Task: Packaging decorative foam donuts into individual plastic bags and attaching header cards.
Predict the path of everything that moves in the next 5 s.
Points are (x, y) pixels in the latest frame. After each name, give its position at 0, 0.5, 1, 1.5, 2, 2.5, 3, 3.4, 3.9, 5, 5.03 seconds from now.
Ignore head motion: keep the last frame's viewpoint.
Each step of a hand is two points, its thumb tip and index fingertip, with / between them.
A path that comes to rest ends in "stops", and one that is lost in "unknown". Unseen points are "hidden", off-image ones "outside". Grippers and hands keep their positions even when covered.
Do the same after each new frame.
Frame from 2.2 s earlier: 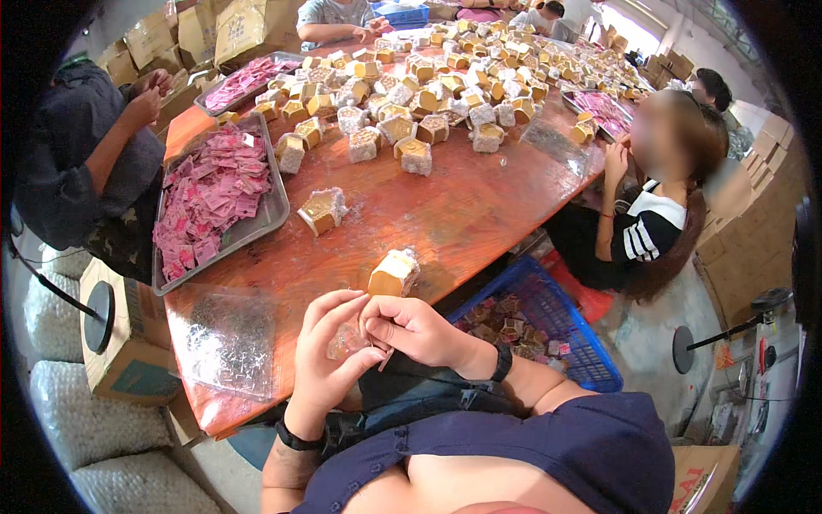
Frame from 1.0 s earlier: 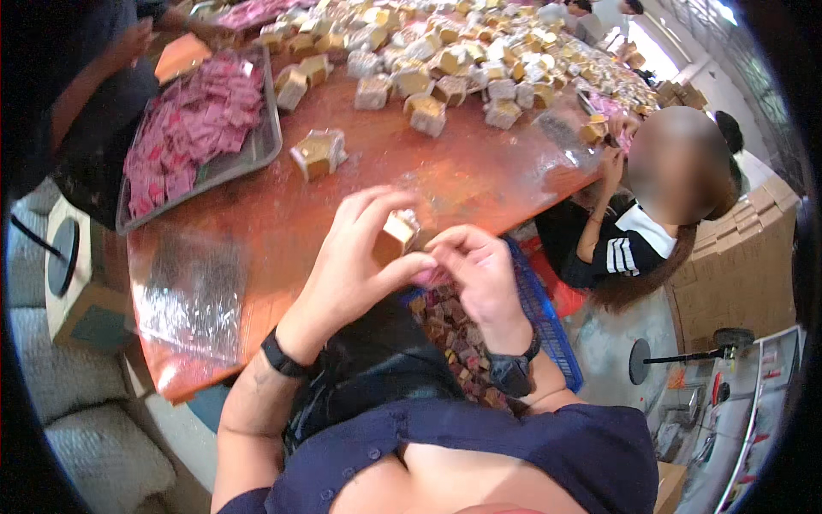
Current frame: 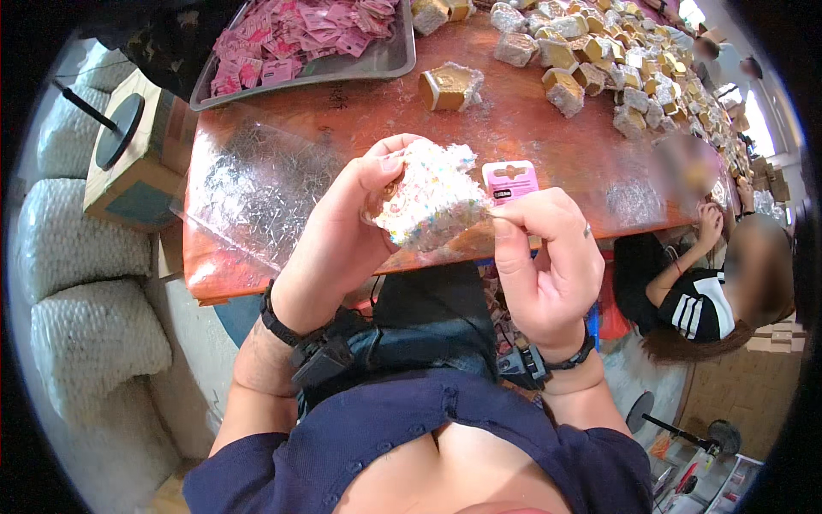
gingerbread house ornament: (426, 195) (414, 205) (408, 210) (396, 203) (382, 207) (380, 226) (542, 271) hidden hidden hidden hidden
pink header card: (510, 184) (501, 190) (503, 193) (481, 213) (462, 230) (444, 246) (525, 318) (553, 345) hidden hidden hidden
left hand: (389, 160)/(433, 142) (366, 166)/(417, 144) (367, 178)/(406, 145) (377, 209)/(346, 119) (359, 211)/(335, 128) (369, 244)/(372, 169) (308, 214)/(302, 141) (295, 205)/(294, 184) (305, 167)/(299, 159) (265, 76)/(265, 78) (269, 77)/(270, 80)
right hand: (500, 222)/(505, 213) (487, 231)/(493, 222) (482, 251)/(484, 232) (490, 249)/(490, 217) (458, 253)/(461, 241) (431, 285)/(405, 259) (530, 318)/(560, 248) (567, 279)/(587, 247) (323, 71)/(326, 49) (374, 35)/(377, 38) (379, 36)/(381, 39)

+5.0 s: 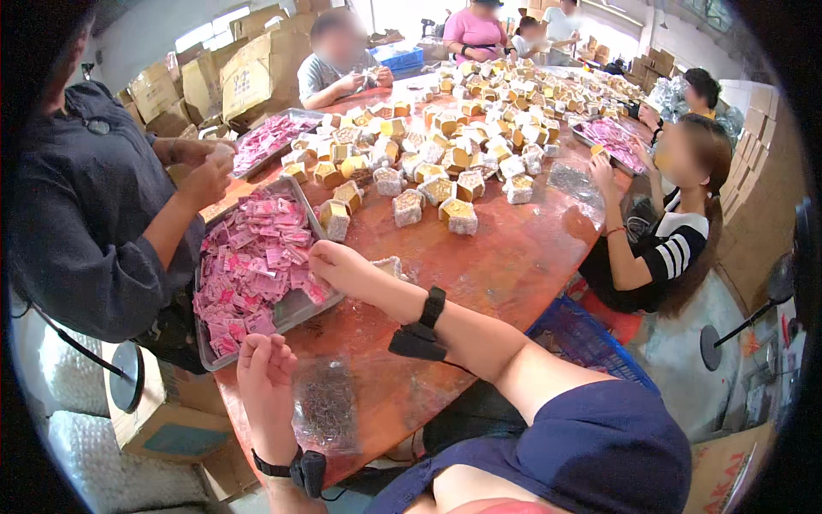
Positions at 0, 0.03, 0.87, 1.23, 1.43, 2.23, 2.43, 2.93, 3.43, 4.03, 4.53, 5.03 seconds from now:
gingerbread house ornament: (387, 267) (387, 267) (387, 267) (387, 267) (387, 267) (387, 267) (387, 267) (387, 267) (387, 267) (378, 280) (360, 215) (323, 285)
pink header card: (316, 288) (318, 286) (315, 355) (305, 352) (297, 350) (336, 375) (327, 372) (328, 372) (328, 374) (319, 374) (311, 367) hidden
left hand: (259, 339)/(259, 340) (262, 338)/(263, 339) (282, 340)/(284, 345) (281, 340)/(284, 342) (287, 343)/(290, 345) (305, 352)/(307, 353) (304, 352)/(305, 351) (309, 356)/(314, 351) (308, 357)/(312, 353) (298, 353)/(305, 353) (286, 350)/(291, 350) (297, 350)/(302, 349)
right hand: (309, 266)/(311, 266) (312, 266)/(314, 266) (299, 335)/(292, 331) (304, 342)/(284, 332) (304, 349)/(288, 334) (307, 347)/(312, 338) (304, 347)/(312, 338) (309, 351)/(314, 343) (306, 353)/(314, 341) (395, 310)/(375, 259) (347, 247)/(368, 207) (353, 275)/(302, 268)

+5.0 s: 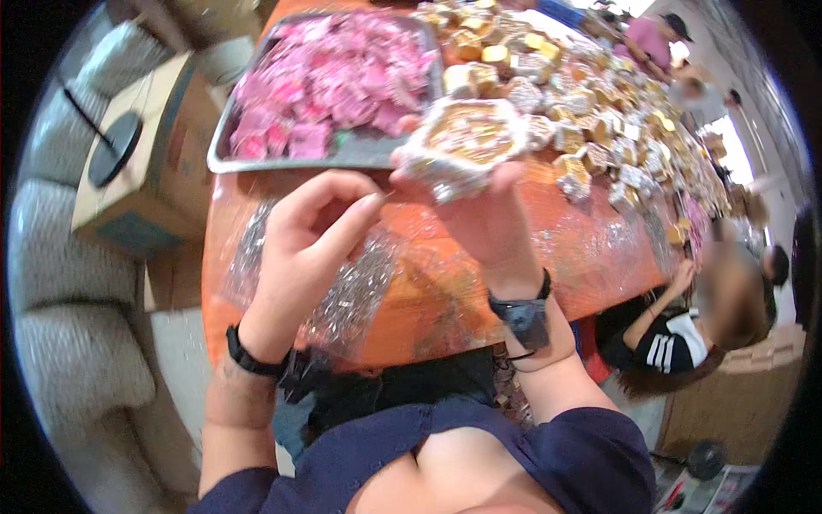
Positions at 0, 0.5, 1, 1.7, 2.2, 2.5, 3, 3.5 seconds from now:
gingerbread house ornament: (462, 148) (460, 157) (477, 160) (471, 156) (462, 159) stops
left hand: (371, 204)/(374, 204) (376, 200)/(378, 183) (387, 202)/(393, 189) (383, 208)/(391, 200) (385, 199)/(388, 192) (384, 202)/(386, 192) (382, 203)/(384, 197) (380, 207)/(381, 201)
right hand: (531, 168)/(431, 109) (551, 150)/(432, 120) (574, 163)/(444, 122) (556, 153)/(438, 127) (543, 154)/(431, 130) (544, 155)/(433, 129) stops

